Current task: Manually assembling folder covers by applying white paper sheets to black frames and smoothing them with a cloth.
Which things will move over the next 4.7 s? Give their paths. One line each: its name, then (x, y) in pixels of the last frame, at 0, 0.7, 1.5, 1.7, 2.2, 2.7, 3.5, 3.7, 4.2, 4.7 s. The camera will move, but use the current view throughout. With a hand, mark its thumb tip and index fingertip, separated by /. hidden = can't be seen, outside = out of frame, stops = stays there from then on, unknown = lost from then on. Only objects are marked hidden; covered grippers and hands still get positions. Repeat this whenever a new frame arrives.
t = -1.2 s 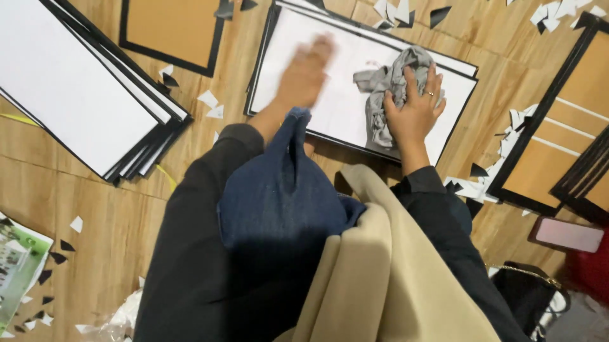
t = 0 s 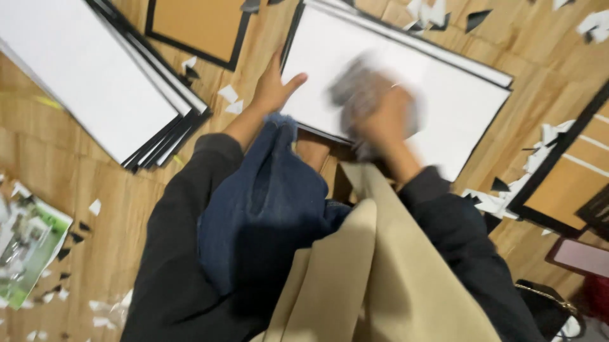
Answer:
crumpled grey cloth: (371, 103) (372, 102) (361, 160) (384, 147) (399, 121) (407, 153) (407, 165) (397, 117) (461, 137) (500, 161)
left hand: (305, 72)/(281, 44) (292, 62)/(279, 44) (293, 62)/(280, 42) (317, 93)/(341, 55) (354, 115)/(369, 86) (364, 127)/(378, 92) (366, 122)/(378, 91) (363, 104)/(375, 73) (332, 68)/(333, 36) (305, 66)/(290, 35)
right hand: (361, 102)/(367, 78) (355, 103)/(359, 73) (341, 154)/(341, 135) (371, 144)/(374, 121) (378, 118)/(384, 93) (391, 147)/(397, 127) (393, 145)/(400, 129) (365, 110)/(381, 84) (451, 123)/(467, 104) (526, 148)/(536, 143)

